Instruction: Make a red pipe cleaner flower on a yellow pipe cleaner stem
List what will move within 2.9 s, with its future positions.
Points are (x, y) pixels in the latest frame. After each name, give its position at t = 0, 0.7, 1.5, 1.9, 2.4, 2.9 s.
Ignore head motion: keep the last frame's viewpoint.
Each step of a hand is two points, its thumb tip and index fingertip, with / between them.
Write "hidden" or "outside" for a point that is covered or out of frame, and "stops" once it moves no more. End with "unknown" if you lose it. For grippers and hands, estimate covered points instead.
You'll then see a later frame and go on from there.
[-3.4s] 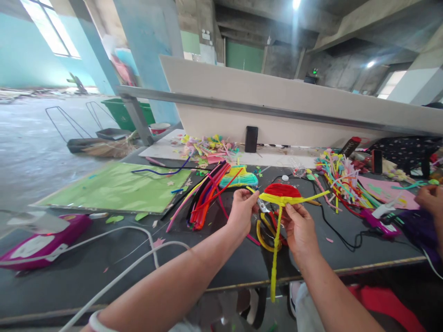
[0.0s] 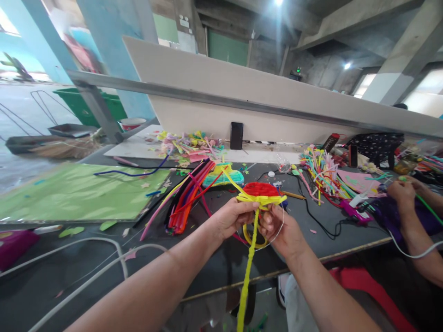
right hand: (272, 207)/(270, 209) (287, 196)/(280, 202) (301, 192)/(286, 189) (279, 203)/(276, 201) (279, 203)/(279, 201) (283, 199)/(283, 198)

